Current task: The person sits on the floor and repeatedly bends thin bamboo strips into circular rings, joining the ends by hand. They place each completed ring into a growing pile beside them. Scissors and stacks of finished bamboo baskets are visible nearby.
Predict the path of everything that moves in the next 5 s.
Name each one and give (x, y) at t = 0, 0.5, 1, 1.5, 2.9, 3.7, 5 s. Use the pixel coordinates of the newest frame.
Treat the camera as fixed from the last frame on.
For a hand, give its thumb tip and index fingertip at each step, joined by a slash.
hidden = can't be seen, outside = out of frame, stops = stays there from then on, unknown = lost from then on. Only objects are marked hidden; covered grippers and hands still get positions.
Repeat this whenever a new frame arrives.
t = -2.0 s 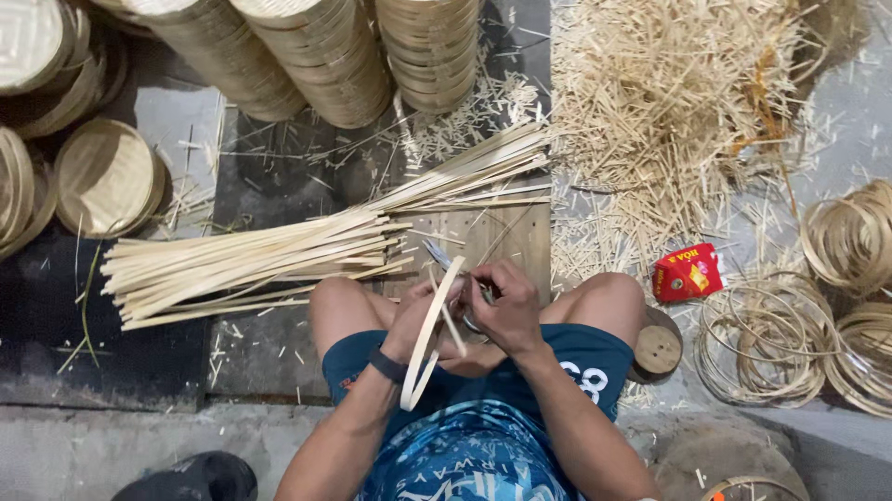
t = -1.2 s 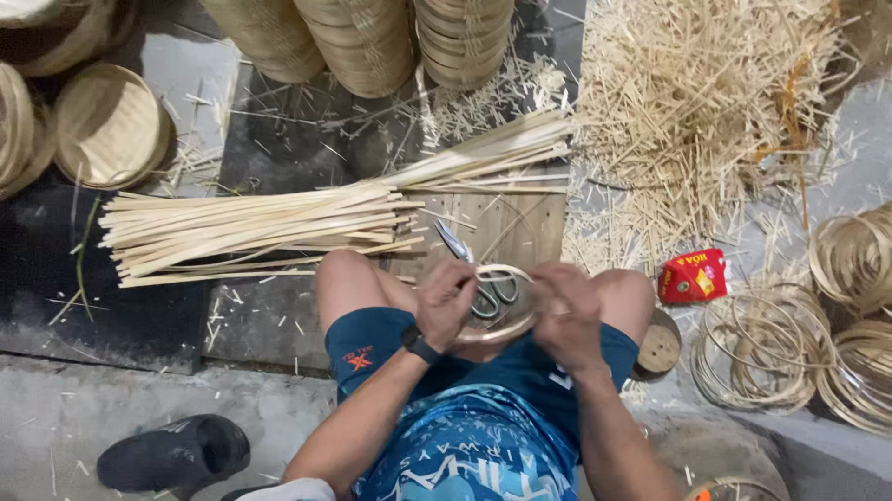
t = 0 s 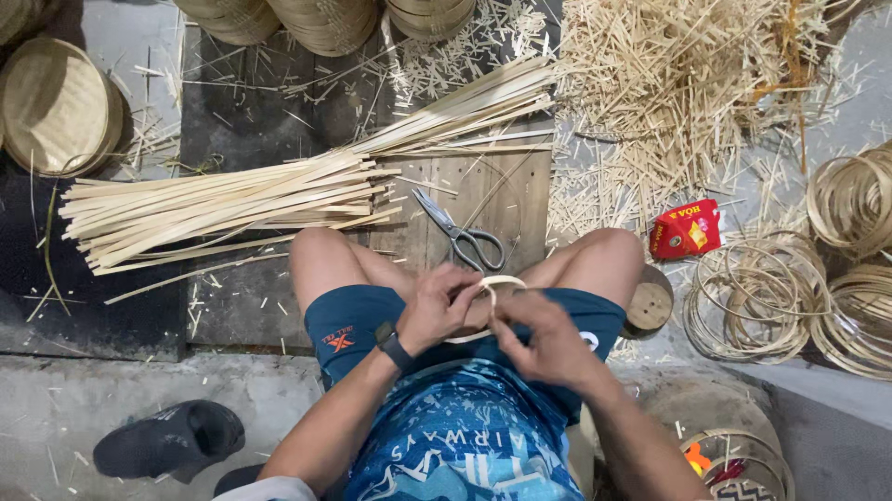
bamboo strip ring: (486, 303) (487, 271) (447, 223) (488, 353) (478, 287) (477, 308) (456, 268)
thin bamboo binding sliver: (492, 296) (476, 316) (442, 313) (410, 310) hidden hidden hidden
left hand: (475, 286)/(476, 275) (458, 286)/(464, 274) (431, 252)/(432, 243) (450, 228)/(450, 286) (425, 225)/(431, 251) (444, 244)/(444, 271) (393, 227)/(408, 243)
right hand: (494, 331)/(497, 326) (491, 358)/(491, 370) (600, 274)/(610, 248) (465, 299)/(465, 284) (527, 214)/(521, 246) (498, 234)/(520, 260) (514, 236)/(507, 236)

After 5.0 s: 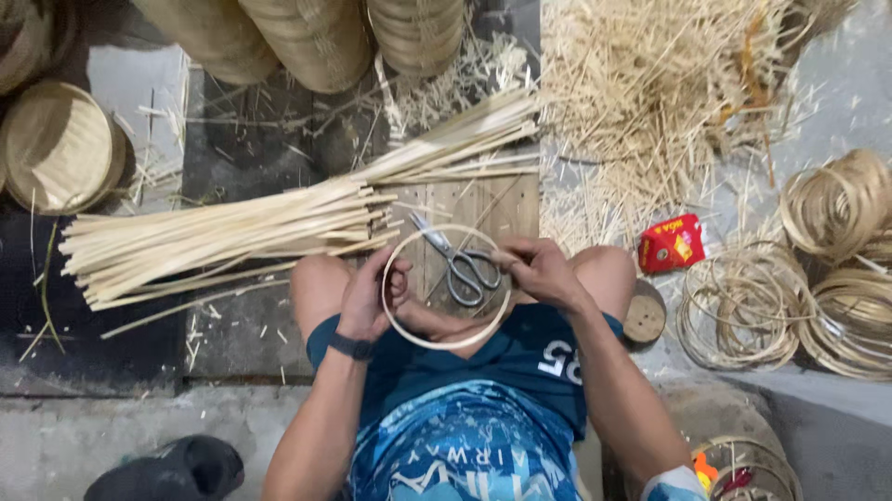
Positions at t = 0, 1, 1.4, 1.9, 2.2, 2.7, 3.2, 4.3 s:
flat bamboo strip: hidden hidden hidden (376, 246) (386, 304) (361, 314) (354, 318) (373, 317)
thin bamboo binding sliver: hidden hidden hidden hidden hidden hidden (379, 317) (367, 331)
left hand: (384, 250)/(399, 264) (296, 218)/(307, 223) (277, 215)/(277, 208) (240, 265)/(242, 261) (176, 284)/(194, 275) (325, 285)/(331, 298) (334, 281)/(345, 291) (377, 302)/(374, 319)
right hand: (500, 254)/(494, 254) (513, 248)/(501, 254) (479, 245)/(467, 250) (498, 206)/(485, 212) (548, 191)/(525, 198) (398, 247)/(417, 259) (397, 285)/(368, 273) (374, 305)/(370, 290)

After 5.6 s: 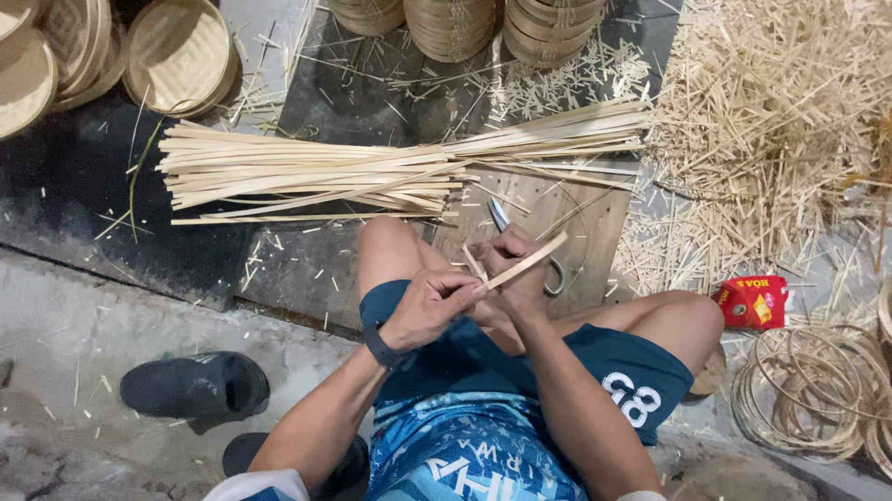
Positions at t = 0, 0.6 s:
flat bamboo strip: (523, 263) (508, 236)
left hand: (481, 289)/(489, 296) (473, 262)/(480, 272)
right hand: (476, 247)/(482, 244) (514, 283)/(508, 284)

